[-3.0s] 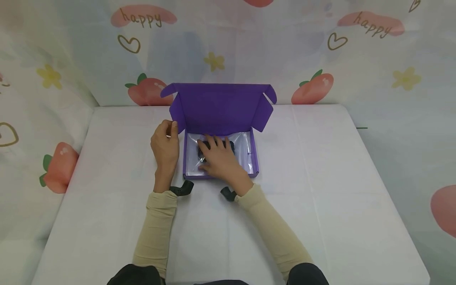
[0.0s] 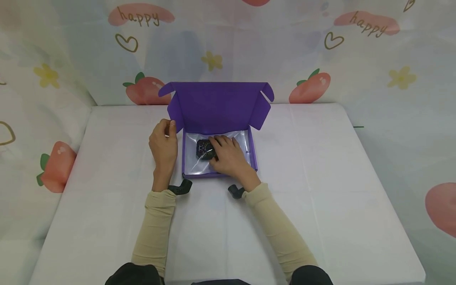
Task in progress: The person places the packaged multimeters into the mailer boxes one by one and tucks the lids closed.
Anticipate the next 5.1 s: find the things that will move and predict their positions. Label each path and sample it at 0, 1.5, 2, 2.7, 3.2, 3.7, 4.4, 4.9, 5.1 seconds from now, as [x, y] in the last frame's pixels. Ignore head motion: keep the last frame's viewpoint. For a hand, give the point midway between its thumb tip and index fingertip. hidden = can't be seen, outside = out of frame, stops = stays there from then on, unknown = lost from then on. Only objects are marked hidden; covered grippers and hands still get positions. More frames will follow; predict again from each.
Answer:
right hand: [221, 148] [212, 154] [212, 153] [214, 158] [209, 160] [211, 160] [225, 149] stops

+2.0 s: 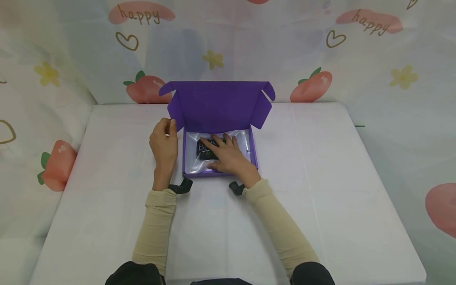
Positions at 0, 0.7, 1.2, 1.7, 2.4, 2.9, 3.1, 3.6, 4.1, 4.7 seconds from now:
right hand: [213, 152] [214, 157] [209, 159] [212, 159] [225, 148] [225, 150] [224, 150] [214, 154] [214, 157] [217, 161]

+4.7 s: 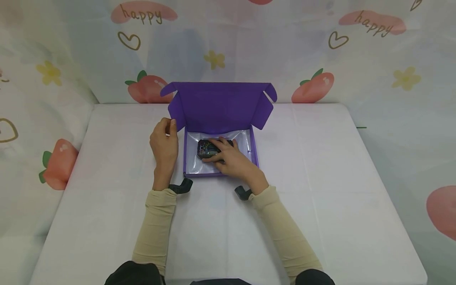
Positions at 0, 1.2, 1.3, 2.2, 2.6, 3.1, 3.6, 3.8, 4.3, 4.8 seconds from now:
left hand: [183, 122] [184, 123] [183, 123] [184, 122] [187, 125] [191, 127] [192, 130] [192, 133] [192, 139] [192, 141]
right hand: [218, 161] [236, 141] [242, 137] [274, 124] [270, 128] [265, 132] [264, 135] [264, 137] [264, 143] [264, 143]

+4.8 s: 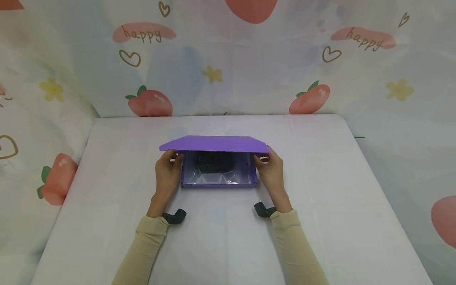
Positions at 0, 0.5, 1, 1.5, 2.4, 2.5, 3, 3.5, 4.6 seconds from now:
left hand: [191, 152] [184, 150] [183, 138] [193, 143] [193, 149] [193, 150] [193, 152] stops
right hand: [262, 153] [270, 151] [272, 139] [263, 141] [264, 148] [263, 148] [261, 152] stops

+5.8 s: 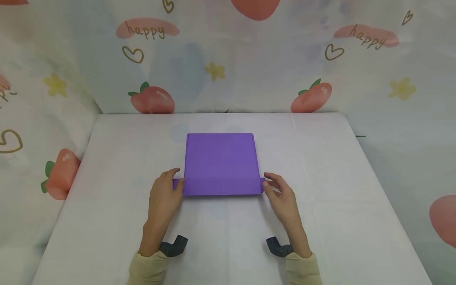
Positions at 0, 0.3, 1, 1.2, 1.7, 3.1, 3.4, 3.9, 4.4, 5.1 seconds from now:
left hand: [190, 174] [192, 179] [195, 178] [195, 178] [196, 177] [196, 186] [196, 187] [196, 188] stops

